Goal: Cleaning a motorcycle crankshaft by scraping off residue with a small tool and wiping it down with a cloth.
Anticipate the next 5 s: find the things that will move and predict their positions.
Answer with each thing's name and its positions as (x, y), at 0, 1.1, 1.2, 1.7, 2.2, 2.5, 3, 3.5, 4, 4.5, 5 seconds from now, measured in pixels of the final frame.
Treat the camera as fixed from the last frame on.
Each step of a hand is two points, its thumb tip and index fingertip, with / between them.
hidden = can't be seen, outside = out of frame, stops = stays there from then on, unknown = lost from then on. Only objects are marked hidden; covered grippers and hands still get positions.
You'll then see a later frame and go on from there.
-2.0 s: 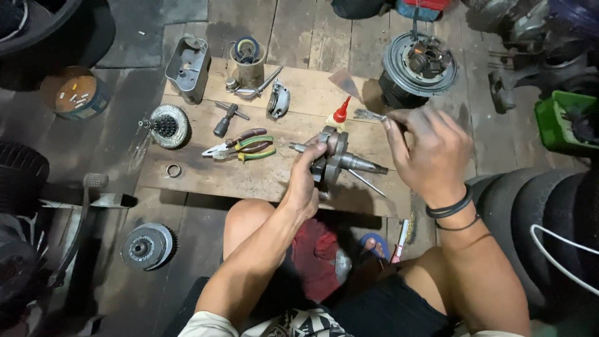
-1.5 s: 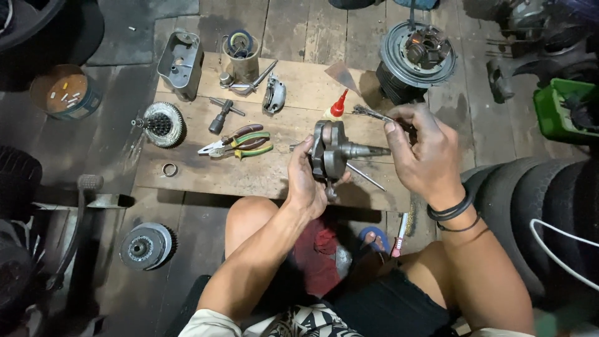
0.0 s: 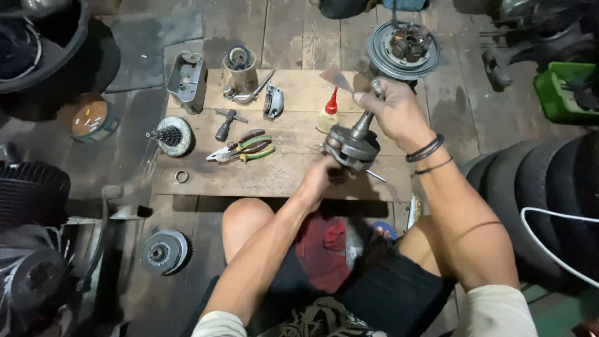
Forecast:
steel crankshaft with connecting rod: (353, 145) (334, 135) (324, 133) (310, 130) (312, 127) (315, 131) (316, 132) (313, 132) stops
small thin cleaning brush: hidden (379, 67) (369, 105) (332, 130) (333, 138) (336, 142) (341, 137) (346, 149) (344, 142) (343, 146) (339, 147)
left hand: (349, 165)/(347, 153) (308, 127)/(333, 120) (298, 122)/(318, 121) (288, 122)/(300, 121) (291, 125)/(279, 112) (297, 130)/(287, 117) (297, 128)/(286, 116) (294, 128)/(283, 117) (289, 124)/(281, 113) stops
right hand: (360, 97)/(372, 105) (393, 70)/(383, 74) (368, 103)/(375, 109) (345, 132)/(348, 132) (343, 139)/(353, 147) (346, 141)/(353, 147) (352, 136)/(357, 145) (350, 146)/(361, 153) (348, 138)/(361, 146) (362, 154)/(367, 153) (352, 148)/(353, 150)

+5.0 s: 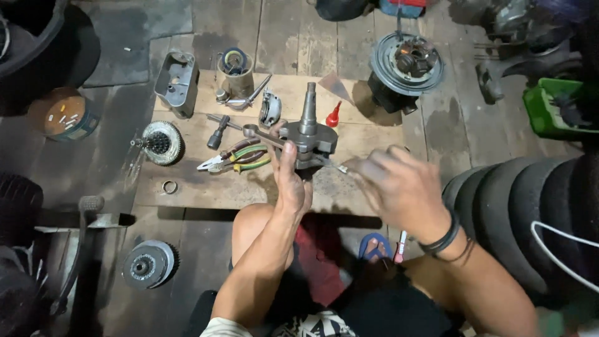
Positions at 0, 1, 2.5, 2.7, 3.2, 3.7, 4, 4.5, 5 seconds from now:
right hand: (355, 171)/(355, 172) (350, 164)/(342, 162) (357, 172)/(358, 175) (351, 172)/(353, 177) (355, 169)/(358, 174) (350, 178)/(356, 179) (356, 168)/(358, 172) (350, 179)/(359, 182) (359, 171)/(364, 178)

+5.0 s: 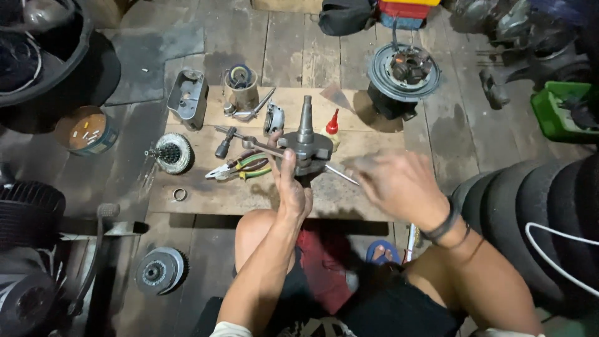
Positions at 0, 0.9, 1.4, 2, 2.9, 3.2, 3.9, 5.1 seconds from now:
steel crankshaft with connecting rod: (306, 152) (300, 149) (302, 149) (302, 150) (288, 156) (287, 160) (296, 160) (301, 159)
small thin cleaning brush: (346, 172) (336, 171) (329, 167) (329, 167) (320, 176) (321, 173) (330, 183) (338, 177)
left hand: (284, 147)/(273, 132) (276, 143)/(271, 129) (277, 143)/(270, 128) (280, 146)/(270, 129) (266, 153)/(254, 136) (268, 156)/(251, 136) (271, 154)/(260, 133) (283, 156)/(267, 136)
right hand: (358, 172)/(363, 179) (355, 179)/(355, 180) (346, 173)/(344, 174) (345, 168)/(354, 177) (336, 175)/(332, 180) (334, 181)/(341, 183) (343, 181)/(346, 187) (353, 177)/(340, 173)

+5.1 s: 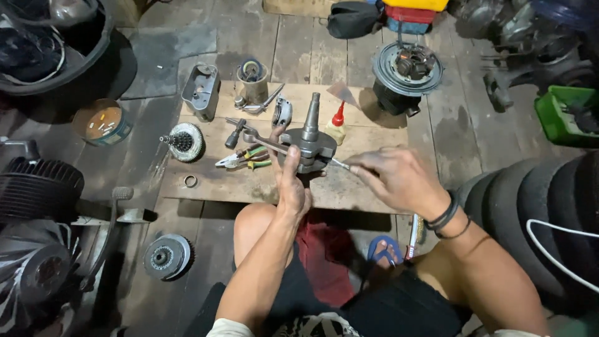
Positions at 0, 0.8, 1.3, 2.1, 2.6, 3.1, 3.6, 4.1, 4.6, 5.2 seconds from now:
right hand: (358, 165)/(345, 162) (358, 168)/(347, 164) (362, 171)/(352, 167) (358, 174)/(350, 170) (361, 170)/(351, 165) (357, 171)/(346, 167) (355, 171)/(348, 168) (354, 169)/(351, 167) (349, 175)/(342, 173) (348, 172)/(338, 169)

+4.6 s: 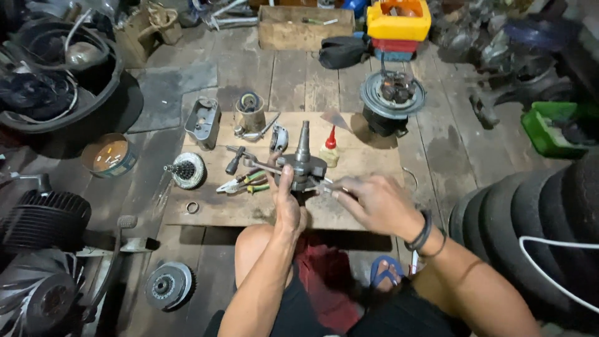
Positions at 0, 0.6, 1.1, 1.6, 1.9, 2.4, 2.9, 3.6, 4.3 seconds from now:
steel crankshaft with connecting rod: (302, 171) (298, 172) (277, 180) (275, 178) (276, 179) (277, 179) (279, 179) (281, 179) (284, 179)
small thin cleaning brush: (328, 188) (323, 186) (307, 190) (306, 188) (306, 191) (307, 183) (306, 191) (309, 190) (312, 189)
left hand: (285, 163)/(274, 152) (283, 164)/(271, 154) (258, 175)/(248, 164) (261, 174)/(244, 162) (256, 174)/(246, 163) (262, 175)/(248, 164) (262, 175)/(247, 162) (265, 176)/(251, 159) (270, 175)/(254, 158)
right hand: (340, 194)/(334, 193) (339, 191)/(329, 189) (319, 192)/(310, 191) (320, 192)/(312, 189) (319, 195)/(310, 192) (320, 186)/(313, 181) (322, 194)/(314, 192) (325, 193)/(322, 192) (326, 192)/(325, 192)

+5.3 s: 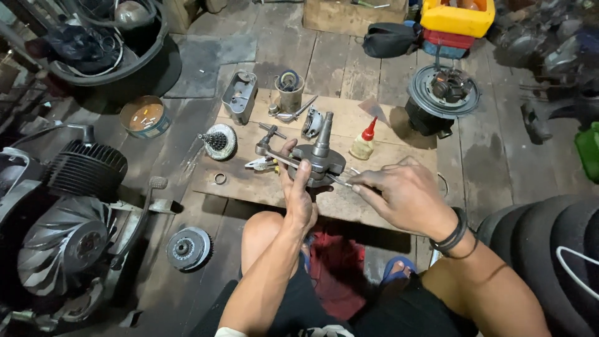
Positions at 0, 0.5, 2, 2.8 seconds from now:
steel crankshaft with connecting rod: (318, 164) (321, 166) (302, 179) (302, 178)
small thin cleaning brush: (344, 183) (401, 180) (360, 180) (365, 183)
left hand: (305, 158)/(291, 140) (300, 153)/(301, 143) (330, 182)/(303, 173) (308, 182)/(285, 170)
right hand: (365, 188)/(359, 187) (414, 184)/(413, 183) (377, 182)/(375, 174) (380, 188)/(378, 174)

